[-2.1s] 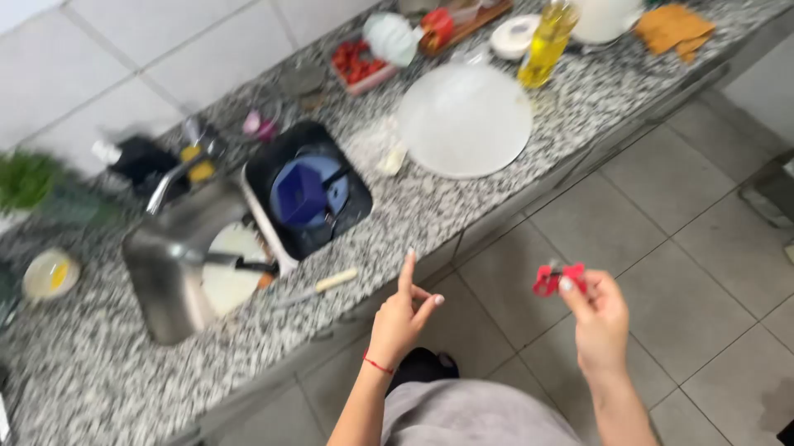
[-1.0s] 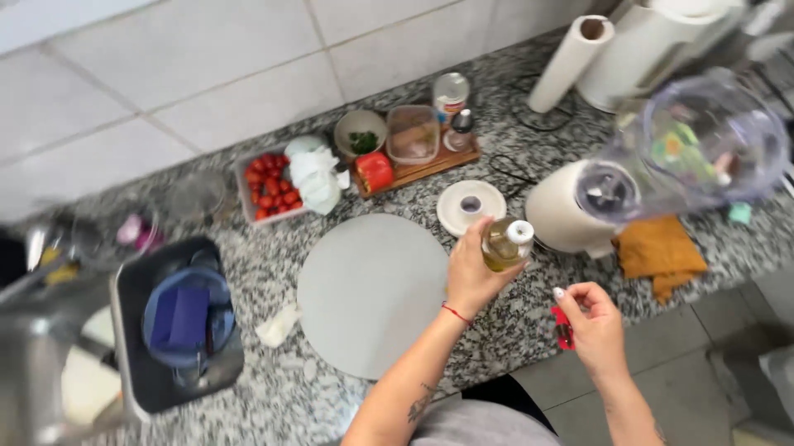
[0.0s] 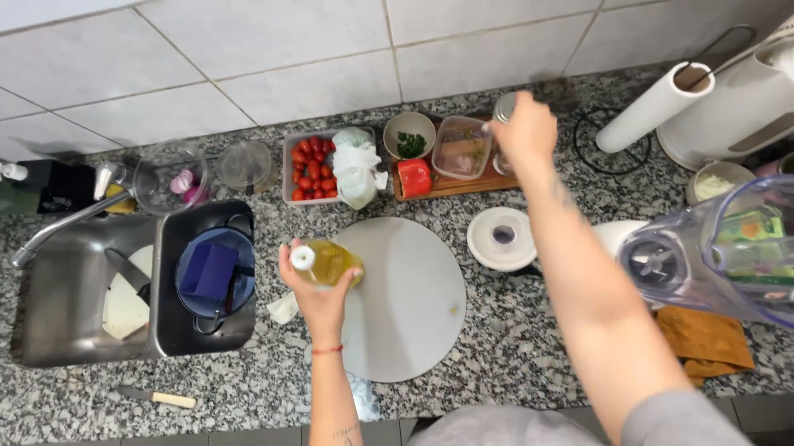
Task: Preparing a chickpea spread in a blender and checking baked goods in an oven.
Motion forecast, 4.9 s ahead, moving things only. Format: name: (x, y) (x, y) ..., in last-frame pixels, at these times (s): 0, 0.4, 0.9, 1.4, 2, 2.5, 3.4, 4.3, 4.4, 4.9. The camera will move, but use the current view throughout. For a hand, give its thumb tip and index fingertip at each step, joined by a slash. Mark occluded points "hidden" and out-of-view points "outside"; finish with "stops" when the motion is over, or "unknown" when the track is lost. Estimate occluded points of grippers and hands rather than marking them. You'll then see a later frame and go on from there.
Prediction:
can of chickpeas: (506, 111) (504, 106) (474, 182) (519, 351) (528, 358) (523, 348) (520, 338) (525, 335) stops
left hand: (356, 269)/(289, 248) (338, 396)/(296, 388) (408, 343)/(403, 322) (480, 380)/(477, 340) (524, 364)/(510, 320) (530, 358)/(514, 311) (533, 340)/(503, 303) (535, 336)/(505, 303) (536, 337)/(505, 304) (539, 346)/(507, 302)
right hand: (486, 128)/(514, 108) (496, 115)/(524, 98) (474, 193)/(508, 175) (520, 349)/(541, 312) (557, 340)/(554, 331) (549, 353)/(546, 342) (545, 347)/(553, 344) (556, 333)/(558, 328) (553, 320)/(555, 320) (544, 311)/(545, 315)

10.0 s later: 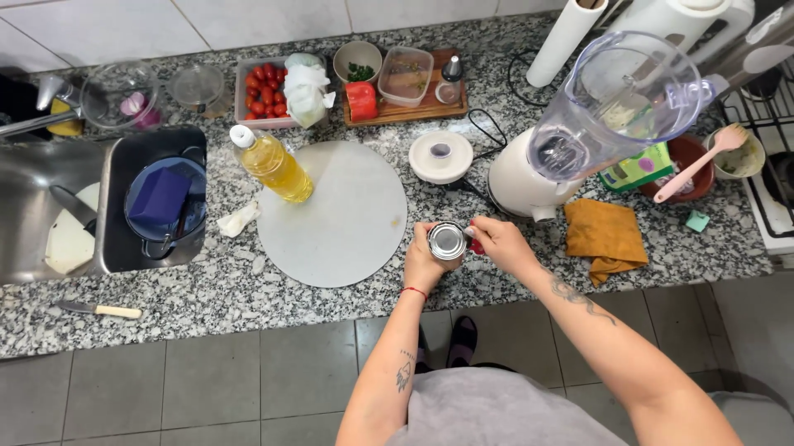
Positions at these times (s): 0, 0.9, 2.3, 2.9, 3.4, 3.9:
red can opener: (475, 243) (465, 228) (459, 241) (459, 223) stops
can of chickpeas: (447, 242) (441, 235) (436, 227) stops
left hand: (464, 252)/(434, 227) (456, 249)/(430, 219) (451, 250)/(423, 222) (447, 240)/(419, 216) (449, 239)/(418, 214) (450, 256)/(423, 221)
right hand: (469, 229)/(478, 232) (463, 226)/(468, 222) (460, 246)/(462, 241) (447, 208)/(457, 216) (455, 223)/(463, 223) (453, 217)/(456, 213)

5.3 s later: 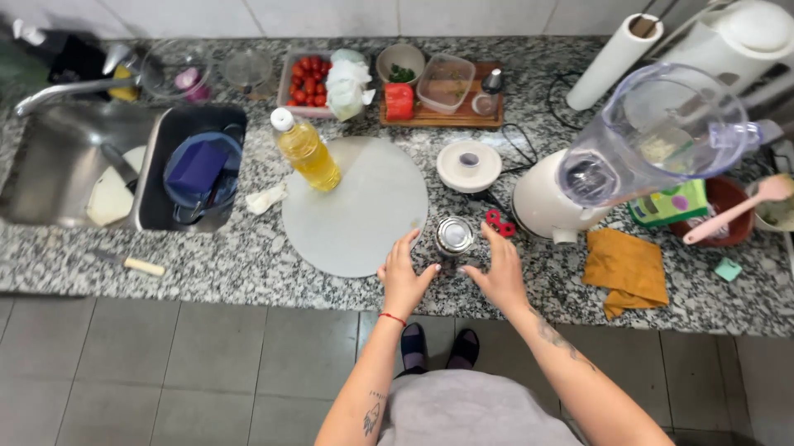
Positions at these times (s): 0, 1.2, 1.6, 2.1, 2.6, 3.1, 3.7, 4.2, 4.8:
can of chickpeas: (454, 238) (186, 164) (182, 150) (179, 147) (177, 144) (170, 177) (191, 194) (381, 248) outside
left hand: (438, 269)/(414, 229) (189, 211)/(171, 194) (190, 197)/(171, 177) (188, 196)/(172, 175) (175, 193)/(162, 174) (128, 211)/(115, 189) (174, 259)/(172, 224) (267, 324)/(259, 317) (438, 316)/(441, 314)
right hand: (462, 271)/(486, 224) (190, 181)/(178, 144) (177, 166)/(163, 129) (171, 160)/(158, 125) (179, 159)/(163, 122) (164, 201)/(180, 159) (150, 210)/(167, 176) (333, 260)/(393, 231) (728, 261)/outside

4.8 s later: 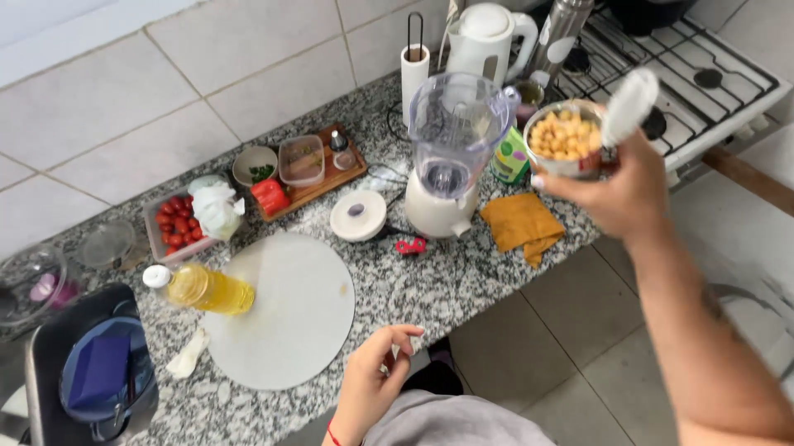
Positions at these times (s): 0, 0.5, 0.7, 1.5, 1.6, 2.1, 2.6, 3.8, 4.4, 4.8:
can of chickpeas: (566, 140) (481, 133) (469, 133) (463, 121) (463, 121) (492, 114) (430, 25) (368, 153) stops
small beige bowl of chopped herbs: (256, 167) (256, 167) (256, 167) (256, 167) (256, 167) (256, 167) (256, 167) (256, 167) (256, 167) (242, 180)
left hand: (405, 356)/(405, 352) (429, 215)/(413, 193) (431, 207)/(411, 185) (425, 225)/(410, 212) (426, 219)/(416, 202) (459, 109)/(467, 71) (465, 18)/outside (357, 229)/(357, 245) (346, 385)/(313, 373) (309, 411)/(288, 392)
right hand: (540, 180)/(578, 121) (509, 110)/(460, 90) (486, 108)/(445, 89) (503, 86)/(454, 69) (508, 96)/(458, 67) (520, 122)/(484, 61) (459, 36)/outside (600, 174)/(598, 176) (337, 268)/(321, 241) (235, 203)/(243, 154)

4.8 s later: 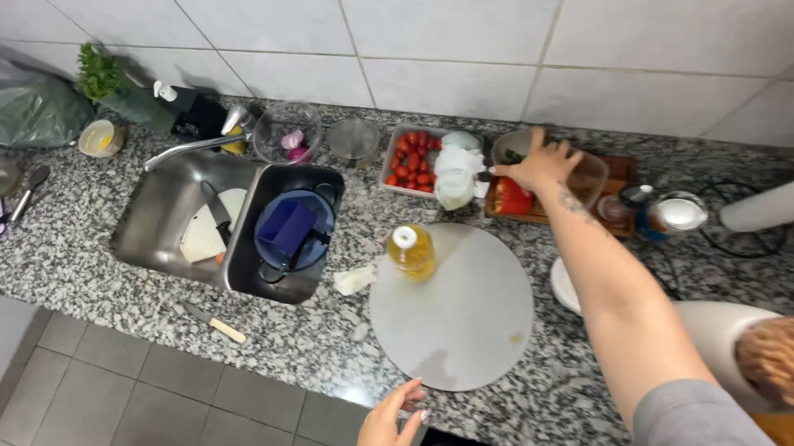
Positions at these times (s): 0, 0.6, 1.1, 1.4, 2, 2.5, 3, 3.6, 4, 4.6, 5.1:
small beige bowl of chopped herbs: (515, 150) (536, 297) (561, 366) outside outside outside outside outside outside outside outside
left hand: (420, 411)/(416, 377) (457, 300)/(506, 277) (524, 342)/(568, 333) outside/(646, 426) outside outside outside outside outside outside outside
right hand: (493, 169)/(538, 125) (522, 342)/(565, 260) outside outside outside outside outside outside outside outside outside

